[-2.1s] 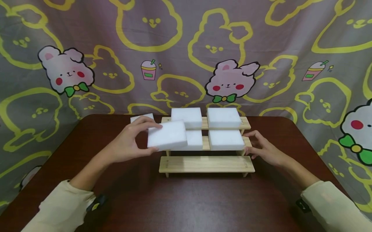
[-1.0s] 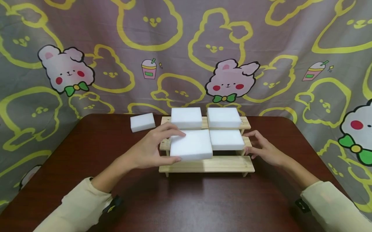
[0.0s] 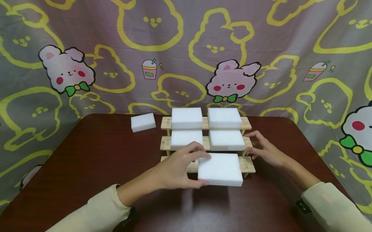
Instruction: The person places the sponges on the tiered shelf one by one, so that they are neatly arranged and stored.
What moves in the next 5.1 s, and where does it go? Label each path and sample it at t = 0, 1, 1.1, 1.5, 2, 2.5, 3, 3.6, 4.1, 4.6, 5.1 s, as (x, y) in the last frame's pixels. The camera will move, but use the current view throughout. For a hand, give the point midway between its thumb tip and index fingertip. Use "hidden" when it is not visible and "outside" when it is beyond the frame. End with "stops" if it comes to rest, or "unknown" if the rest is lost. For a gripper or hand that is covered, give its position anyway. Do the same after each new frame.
white rectangular sponge: (220, 169) (230, 179) (230, 178) (229, 173) (228, 169) (228, 170) (228, 170) (229, 166) (229, 164) stops
left hand: (209, 172) (220, 183) (220, 181) (220, 177) (219, 175) (219, 175) (217, 173) (219, 170) (220, 166) (220, 164) (220, 163)

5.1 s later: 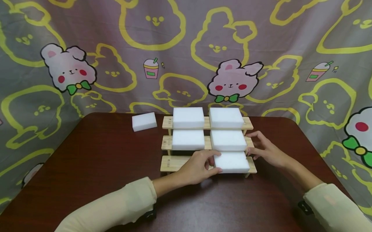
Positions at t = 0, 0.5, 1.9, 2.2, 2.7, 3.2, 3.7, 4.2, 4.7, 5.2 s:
white rectangular sponge: (144, 122) (144, 122) (144, 122) (144, 122) (144, 122) (144, 122) (144, 122) (144, 123) (143, 136) (141, 133)
left hand: (222, 163) (222, 163) (203, 164) (188, 155) (167, 139) (153, 129) (144, 123) (142, 126) (138, 132) (132, 139)

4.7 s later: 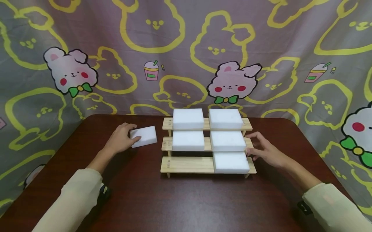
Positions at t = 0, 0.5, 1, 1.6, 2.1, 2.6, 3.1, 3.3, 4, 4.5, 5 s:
white rectangular sponge: (144, 137) (141, 134) (142, 133) (142, 132) (138, 132) (135, 134) (136, 135) (137, 137) (143, 145) (149, 149) (155, 159)
left hand: (138, 133) (133, 140) (136, 138) (137, 136) (131, 135) (125, 137) (126, 138) (127, 140) (132, 147) (137, 151) (143, 159)

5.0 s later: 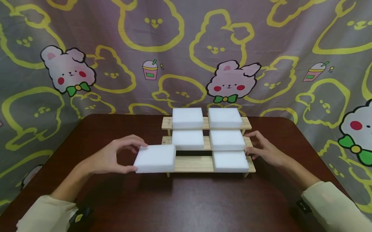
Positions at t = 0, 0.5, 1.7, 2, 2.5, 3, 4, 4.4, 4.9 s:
white rectangular sponge: (155, 159) (158, 165) (174, 167) (176, 166) (179, 167) (184, 165) (187, 164) (188, 163) (188, 161)
left hand: (142, 158) (145, 163) (163, 170) (164, 171) (165, 171) (171, 172) (174, 169) (175, 168) (175, 165)

